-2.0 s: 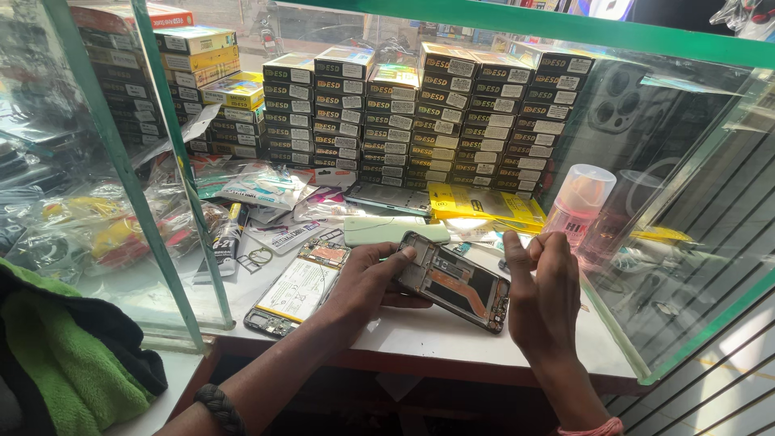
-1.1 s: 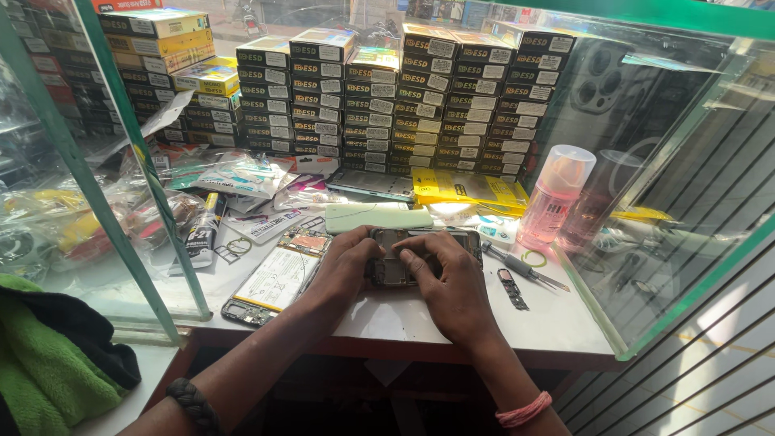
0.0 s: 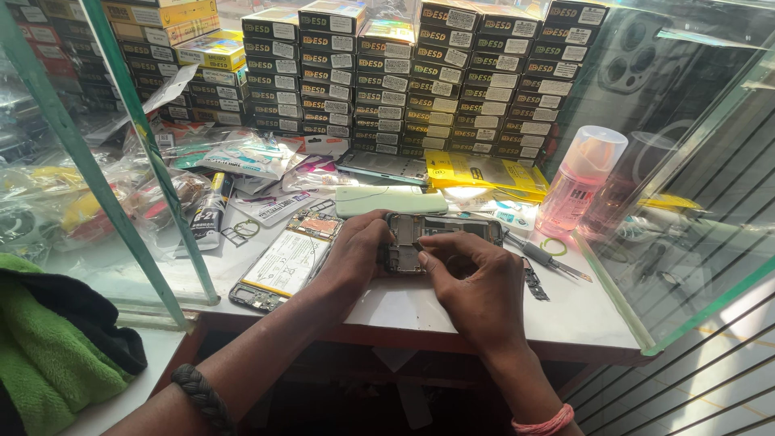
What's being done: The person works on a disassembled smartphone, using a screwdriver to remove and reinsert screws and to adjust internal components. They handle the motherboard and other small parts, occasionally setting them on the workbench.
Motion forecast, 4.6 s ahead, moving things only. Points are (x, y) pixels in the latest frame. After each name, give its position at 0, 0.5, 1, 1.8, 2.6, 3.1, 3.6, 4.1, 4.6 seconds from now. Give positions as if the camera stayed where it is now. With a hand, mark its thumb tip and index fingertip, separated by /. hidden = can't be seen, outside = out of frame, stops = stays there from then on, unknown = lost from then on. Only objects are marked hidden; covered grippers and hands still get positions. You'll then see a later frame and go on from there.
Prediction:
left hand: (387, 234)/(405, 235) (393, 234)/(408, 228) (401, 240)/(413, 238) stops
right hand: (426, 256)/(423, 242) (423, 261)/(425, 250) (429, 263)/(427, 252) (435, 267)/(436, 260) (432, 268)/(433, 260) stops

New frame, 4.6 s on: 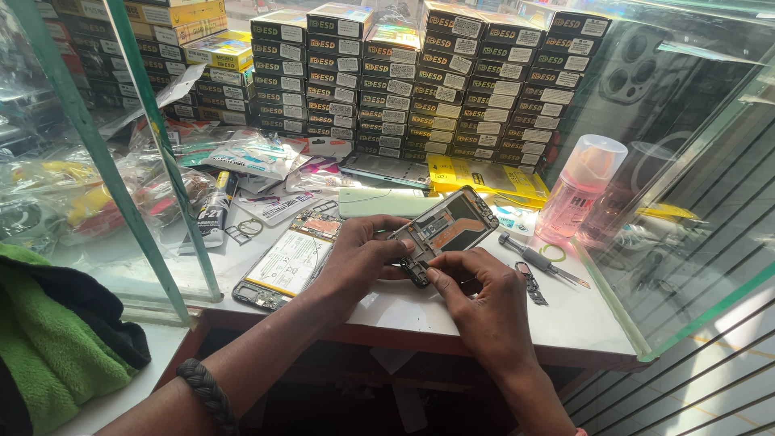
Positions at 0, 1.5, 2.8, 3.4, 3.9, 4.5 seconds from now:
phone frame with orange flex cable: (446, 234) (461, 286) (467, 268) (453, 268) (447, 271) (443, 274)
left hand: (410, 245)/(416, 233) (395, 223)/(427, 231) (423, 249)/(426, 232) (408, 239)/(433, 243) (425, 260)/(428, 244) (428, 263)/(417, 245)
right hand: (433, 273)/(431, 264) (495, 294)/(518, 267) (487, 262)/(516, 244) (501, 239)/(495, 256) (463, 254)/(459, 254) (456, 260)/(449, 250)

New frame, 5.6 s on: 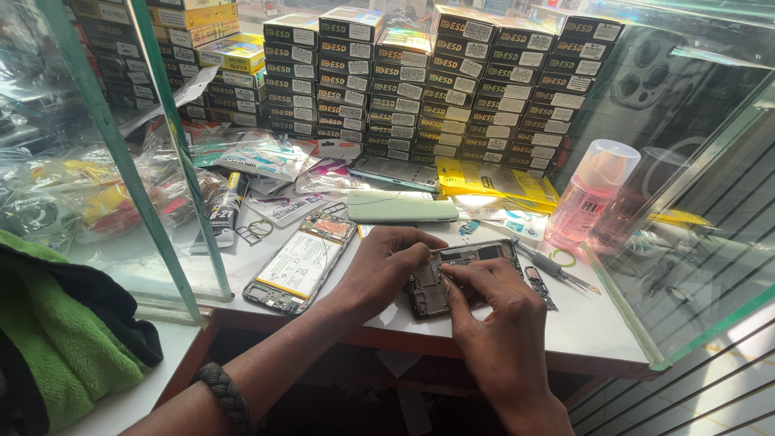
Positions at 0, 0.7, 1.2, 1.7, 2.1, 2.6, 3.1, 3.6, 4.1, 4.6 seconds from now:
phone frame with orange flex cable: (463, 277) (461, 277) (450, 281) (449, 283) (449, 286) (452, 286) (466, 276) stops
left hand: (423, 251)/(442, 248) (429, 262)/(448, 248) (426, 265)/(449, 251) (427, 264)/(450, 253) (425, 269)/(450, 255) stops
right hand: (447, 287)/(445, 263) (457, 271)/(454, 257) (449, 263)/(450, 249) (450, 263)/(449, 251) (451, 264)/(449, 254) (451, 267)/(453, 258) (449, 298)/(447, 277) (446, 306)/(442, 278) (450, 304)/(444, 275) (454, 301)/(448, 278)

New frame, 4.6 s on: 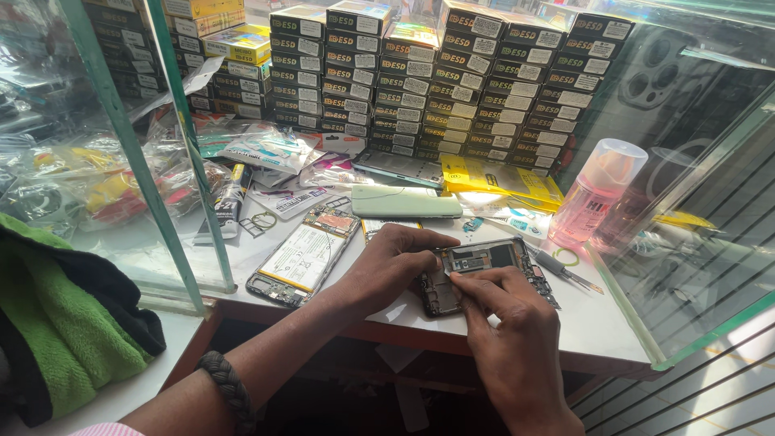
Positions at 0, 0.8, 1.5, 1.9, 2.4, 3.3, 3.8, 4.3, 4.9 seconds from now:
right hand: (461, 296)/(455, 272) (457, 279)/(460, 268) (458, 275)/(466, 270) (456, 274)/(465, 272) (453, 278)/(459, 276) (458, 281)/(463, 272) stops

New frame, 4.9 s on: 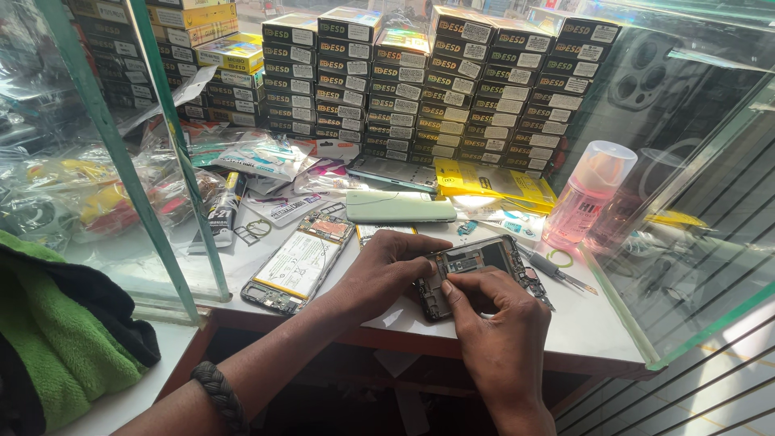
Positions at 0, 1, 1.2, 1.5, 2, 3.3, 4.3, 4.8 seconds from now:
phone frame with orange flex cable: (466, 270) (471, 269) (469, 276) (470, 276) (478, 313) (487, 335) (479, 279) (468, 282)
left hand: (429, 269)/(449, 248) (431, 271)/(450, 248) (431, 272)/(451, 247) (423, 265)/(453, 239) (414, 310)/(461, 277) (393, 254)/(430, 252) (459, 247)/(441, 189) (443, 262)/(439, 247)
right hand: (450, 286)/(450, 275) (456, 282)/(460, 272) (493, 278)/(494, 260) (565, 272)/(545, 284) (516, 322)/(551, 292) (534, 354)/(575, 343) (503, 292)/(519, 257) (499, 285)/(528, 262)

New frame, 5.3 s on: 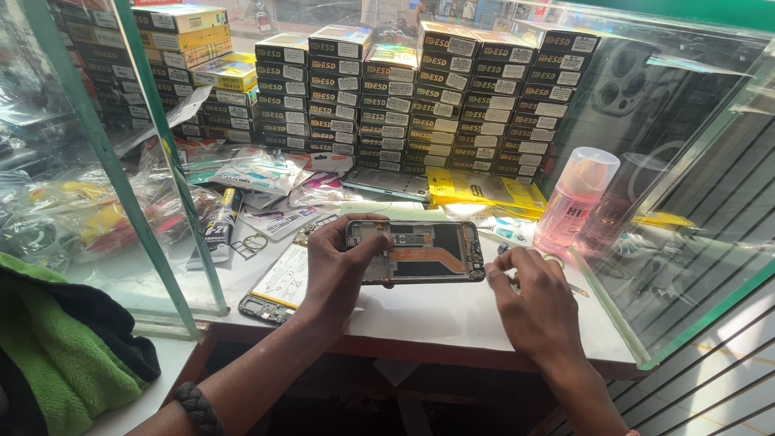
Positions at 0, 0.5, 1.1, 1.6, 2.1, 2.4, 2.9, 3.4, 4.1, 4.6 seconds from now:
phone frame with orange flex cable: (415, 252) (441, 263) (469, 266) (465, 290) (458, 302) (457, 303) (457, 309) stops
small phone motherboard: hidden (373, 262) (383, 262) (376, 248) (444, 246) (443, 248) (442, 253) (443, 257) stops
left hand: (387, 240)/(389, 225) (393, 208)/(395, 200) (381, 280)/(365, 247) (376, 263)/(340, 241) (440, 260)/(405, 235) (439, 268)/(411, 238) (439, 277)/(424, 244) (444, 279)/(430, 245) (430, 251)/(425, 241) (434, 261)/(430, 250)
right hand: (493, 270)/(499, 277) (464, 251)/(453, 260) (493, 264)/(478, 243) (479, 230)/(449, 245) (461, 258)/(438, 256) (461, 262)/(438, 257) (470, 253)/(442, 264) (462, 254)/(439, 261) stops

